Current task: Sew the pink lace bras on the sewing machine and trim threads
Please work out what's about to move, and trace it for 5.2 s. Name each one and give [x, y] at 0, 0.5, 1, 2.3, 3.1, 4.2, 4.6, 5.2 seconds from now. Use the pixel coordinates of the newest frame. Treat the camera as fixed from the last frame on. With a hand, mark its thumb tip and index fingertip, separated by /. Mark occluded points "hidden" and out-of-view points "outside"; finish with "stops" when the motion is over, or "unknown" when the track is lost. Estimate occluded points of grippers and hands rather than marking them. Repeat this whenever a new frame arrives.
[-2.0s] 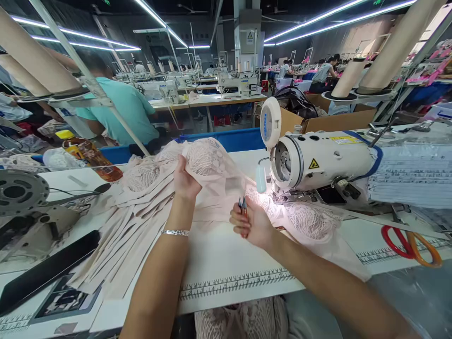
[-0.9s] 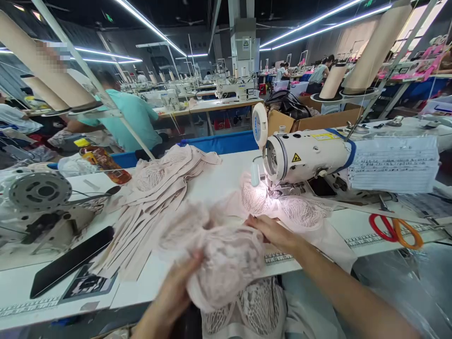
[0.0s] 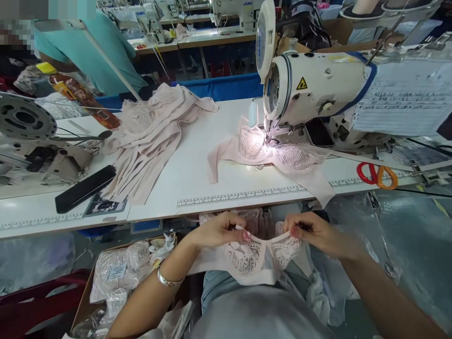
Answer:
pink lace bra: [263, 256] [268, 271] [269, 273] [274, 251] [266, 236] [275, 247] [279, 245] [279, 248]
small thread snips: [304, 226] [301, 222] [304, 226] [304, 246] [307, 221] [300, 232] [305, 224] [297, 228]
left hand: [254, 240]/[234, 244] [243, 229]/[229, 234] [242, 229]/[228, 235] [266, 236]/[261, 240] [241, 222]/[239, 223] [272, 237]/[263, 245] [273, 237]/[261, 247] [279, 233]/[274, 238]
right hand: [289, 229]/[300, 242] [293, 225]/[301, 237] [294, 228]/[306, 242] [285, 245]/[291, 254] [289, 219]/[290, 218] [282, 238]/[285, 235] [285, 223]/[290, 230] [277, 228]/[285, 229]

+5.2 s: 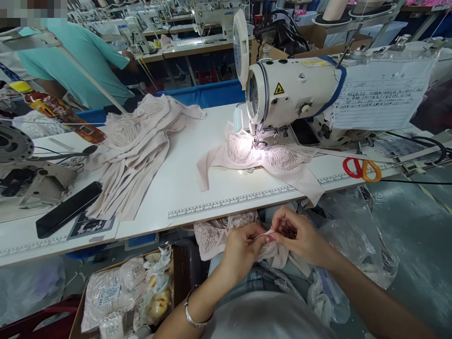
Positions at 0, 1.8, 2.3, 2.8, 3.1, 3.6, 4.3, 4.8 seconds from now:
pink lace bra: [274, 250] hidden [203, 235] [238, 238] stops
small thread snips: [287, 229] hidden hidden hidden [279, 150] [277, 157] [272, 161] [271, 155]

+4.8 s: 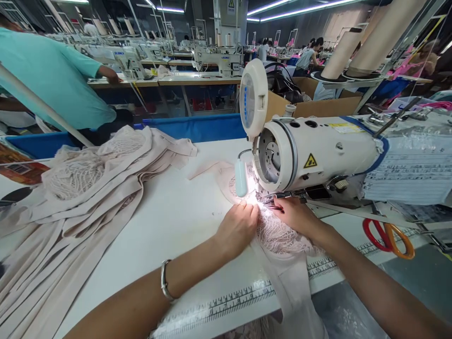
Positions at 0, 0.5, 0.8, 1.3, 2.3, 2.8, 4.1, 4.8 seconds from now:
pink lace bra: [260, 217] [260, 218] [259, 220] [260, 222] [247, 218] [245, 216] [235, 203] [230, 194]
small thread snips: [278, 209] [278, 219] [277, 220] [278, 218] [277, 223] [276, 224] [275, 222] [280, 219]
left hand: [257, 217]/[254, 218] [260, 225]/[262, 210] [251, 216]/[261, 208] [259, 224]/[267, 219] [252, 215]/[256, 219] [253, 218]/[261, 216] [257, 224]/[266, 222] [240, 209]/[258, 209]
right hand: [276, 209]/[274, 210] [284, 213]/[261, 207] [283, 213]/[262, 207] [282, 213]/[264, 210] [284, 214]/[267, 218] [280, 213]/[266, 217] [282, 212]/[267, 216] [286, 212]/[268, 215]

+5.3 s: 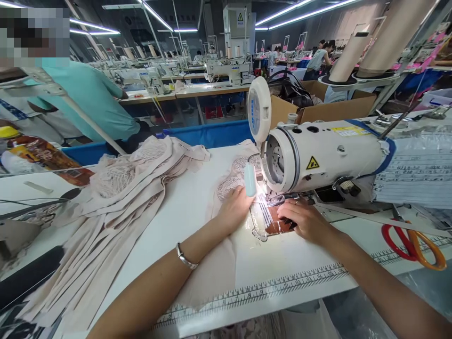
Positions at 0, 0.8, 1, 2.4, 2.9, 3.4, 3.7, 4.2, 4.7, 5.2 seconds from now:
pink lace bra: [238, 189] [235, 179] stops
pink lace bra: [133, 168] [113, 174] [59, 206] [264, 294] [260, 304] [252, 298] [260, 292] [286, 286] [289, 252] [290, 256]
small thread snips: [288, 222] [308, 265] [349, 290] [268, 269] [266, 299] [266, 296] [268, 283] [302, 274] [285, 209] [283, 220]
right hand: [295, 216]/[281, 223] [311, 252]/[293, 259] [316, 261]/[299, 277] [253, 267]/[269, 280] [253, 309]/[276, 319] [251, 293]/[272, 313] [259, 283]/[279, 302] [298, 278]/[309, 291] [280, 210]/[282, 213] [281, 217]/[281, 219]

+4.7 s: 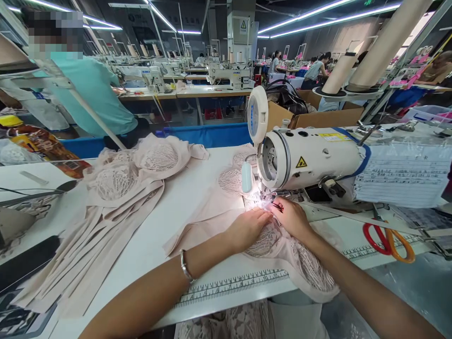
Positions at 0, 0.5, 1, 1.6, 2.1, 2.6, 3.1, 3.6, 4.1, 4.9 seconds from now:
pink lace bra: [279, 245] [281, 250] [280, 249] [282, 251] [284, 249] [273, 240] [270, 243] [271, 236] [269, 231] [265, 224]
small thread snips: [278, 207] [275, 216] [270, 220] [271, 221] [276, 220] [267, 214] [286, 243] [282, 225] [278, 221] [279, 216]
left hand: [267, 224]/[272, 219] [272, 235]/[266, 214] [269, 235]/[265, 221] [270, 232]/[265, 209] [265, 233]/[269, 222] [255, 217]/[261, 221] [265, 236]/[265, 226] [268, 232]/[264, 227] [269, 234]/[266, 217] [267, 229]/[263, 211]
right hand: [273, 207]/[274, 211] [273, 213]/[273, 216] [273, 213]/[266, 213] [275, 216]/[263, 206] [279, 217]/[267, 210] [273, 209]/[266, 212] [282, 232]/[287, 241] [290, 225]/[268, 209] [286, 220]/[266, 207] [283, 211]/[265, 211]

